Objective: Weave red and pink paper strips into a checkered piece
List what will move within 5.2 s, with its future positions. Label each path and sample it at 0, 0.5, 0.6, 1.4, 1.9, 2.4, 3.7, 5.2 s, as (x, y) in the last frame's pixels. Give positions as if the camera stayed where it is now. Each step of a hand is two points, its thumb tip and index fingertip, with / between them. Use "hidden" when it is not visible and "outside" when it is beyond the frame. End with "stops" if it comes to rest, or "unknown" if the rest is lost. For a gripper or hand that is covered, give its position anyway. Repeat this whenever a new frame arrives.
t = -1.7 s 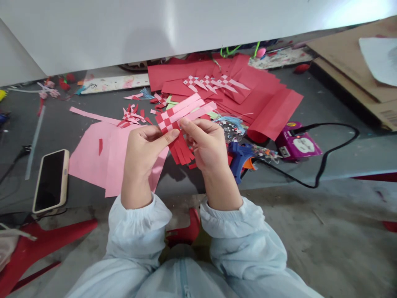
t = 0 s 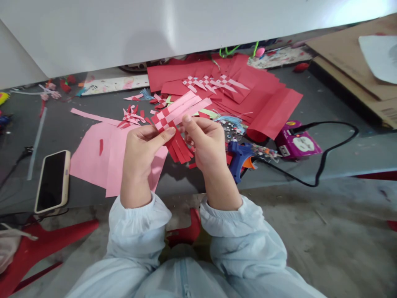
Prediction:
red and pink woven paper piece: (171, 118) (172, 120) (172, 120) (173, 120) (176, 123) (186, 117) (178, 122) (186, 134)
left hand: (178, 129)/(173, 134) (179, 130)/(174, 131) (180, 131)/(174, 131) (181, 130)/(175, 132) (186, 135)/(178, 141) (157, 108)/(166, 138) (178, 127)/(171, 130) (188, 139)/(182, 143)
right hand: (183, 113)/(177, 129) (178, 118)/(176, 130) (178, 119)/(176, 130) (182, 116)/(182, 132) (180, 119)/(190, 138) (191, 113)/(192, 126) (187, 115)/(192, 123) (189, 121)/(196, 133)

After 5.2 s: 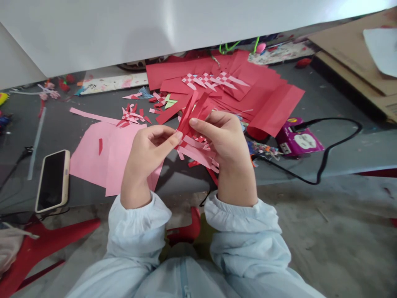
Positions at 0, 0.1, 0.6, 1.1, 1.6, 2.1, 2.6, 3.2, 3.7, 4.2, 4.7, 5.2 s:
red and pink woven paper piece: (185, 132) (184, 133) (183, 134) (179, 134) (179, 134) (179, 133) (181, 131) (178, 126) (178, 127) (182, 130) (180, 139) (180, 135)
left hand: (187, 138)/(180, 141) (184, 133)/(180, 141) (182, 133)/(180, 134) (178, 131)/(176, 132) (179, 132)/(176, 132) (180, 129)/(176, 137) (176, 135)/(177, 140) (180, 134)/(177, 138) (182, 133)/(178, 138) (184, 131)/(178, 143) (183, 129)/(176, 135) (168, 120)/(170, 137)
right hand: (187, 120)/(195, 131) (187, 121)/(193, 129) (186, 121)/(193, 130) (177, 130)/(187, 137) (177, 133)/(187, 137) (180, 127)/(189, 134) (181, 124)/(192, 133) (178, 134)/(183, 136) (179, 137)/(184, 136) (181, 123)/(194, 136) (174, 133)/(189, 138) (182, 125)/(195, 135)

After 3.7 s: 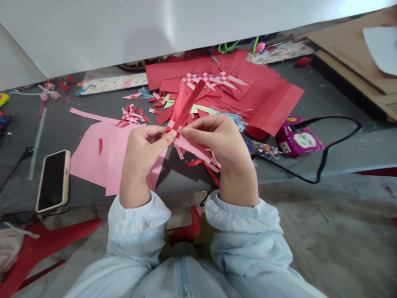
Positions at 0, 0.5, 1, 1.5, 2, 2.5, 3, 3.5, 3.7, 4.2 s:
red and pink woven paper piece: (177, 127) (181, 129) (179, 138) (180, 134) (183, 136) (184, 136) (179, 138) (175, 139) (175, 138) (183, 129)
left hand: (181, 132)/(178, 138) (183, 130)/(177, 142) (182, 128)/(175, 134) (167, 120)/(170, 136) (182, 132)/(177, 136) (176, 132)/(175, 135) (168, 136)/(171, 133) (165, 135)/(167, 138) (165, 131)/(168, 135) (175, 130)/(173, 134)
right hand: (178, 136)/(184, 135) (180, 123)/(193, 135) (173, 132)/(188, 138) (181, 124)/(194, 135) (178, 124)/(185, 132) (180, 121)/(182, 126) (172, 128)/(178, 136) (167, 130)/(179, 141) (169, 126)/(179, 137) (185, 111)/(200, 132)

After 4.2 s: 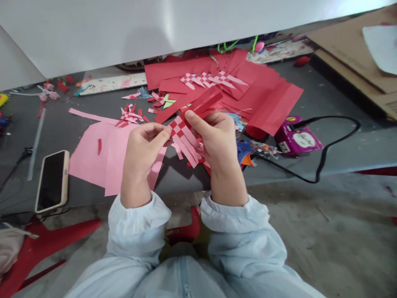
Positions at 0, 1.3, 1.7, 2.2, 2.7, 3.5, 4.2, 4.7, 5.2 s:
red and pink woven paper piece: (182, 129) (174, 122) (174, 121) (172, 123) (174, 123) (179, 123) (179, 126) (181, 127) (185, 128)
left hand: (173, 130)/(171, 135) (176, 132)/(172, 137) (176, 131)/(172, 139) (173, 134)/(172, 140) (166, 125)/(168, 133) (180, 131)/(171, 140) (183, 131)/(172, 143) (184, 132)/(175, 135) (187, 133)/(176, 138)
right hand: (183, 111)/(198, 132) (175, 130)/(181, 135) (174, 132)/(181, 136) (172, 138)/(179, 139) (176, 133)/(182, 135) (184, 117)/(191, 129) (181, 119)/(195, 134) (181, 121)/(187, 128) (187, 114)/(196, 130)

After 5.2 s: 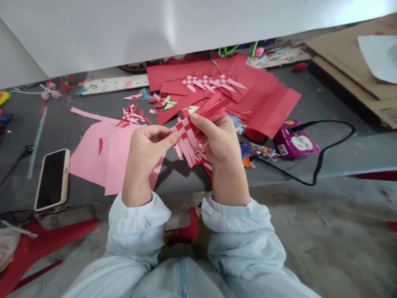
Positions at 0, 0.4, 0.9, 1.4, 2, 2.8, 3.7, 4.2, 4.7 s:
red and pink woven paper piece: (186, 128) (184, 128) (184, 131) (186, 138) (188, 143) (186, 153) (189, 132) (186, 133) (185, 139)
left hand: (188, 134)/(178, 138) (186, 133)/(177, 137) (183, 130)/(176, 132) (184, 142)/(172, 139) (189, 148)/(172, 148) (189, 160)/(173, 162) (183, 135)/(180, 138) (182, 133)/(176, 138) (183, 139)/(171, 135)
right hand: (189, 115)/(197, 131) (187, 118)/(188, 128) (184, 124)/(188, 130) (181, 135)/(190, 136) (187, 142)/(189, 138) (182, 152)/(186, 146) (189, 121)/(191, 125) (187, 120)/(189, 125) (182, 125)/(186, 127)

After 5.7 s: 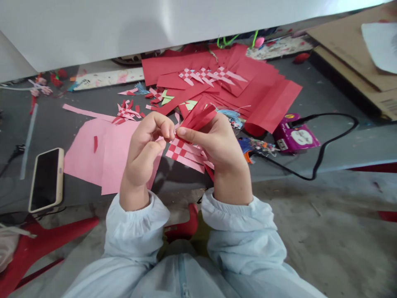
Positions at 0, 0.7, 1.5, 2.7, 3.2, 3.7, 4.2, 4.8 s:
red and pink woven paper piece: (181, 144) (181, 138) (172, 122) (172, 123) (172, 122) (172, 132) (169, 135) (167, 138)
left hand: (171, 137)/(168, 143) (167, 127)/(171, 133) (175, 126)/(166, 138) (169, 123)/(165, 130) (165, 128)/(162, 124) (169, 135)/(152, 121) (155, 134)/(153, 126) (154, 135)/(155, 129)
right hand: (174, 133)/(180, 132) (179, 122)/(185, 125) (175, 126)/(180, 130) (170, 127)/(178, 136) (166, 131)/(175, 134) (175, 135)/(174, 127) (182, 133)/(171, 131) (180, 137)/(168, 135)

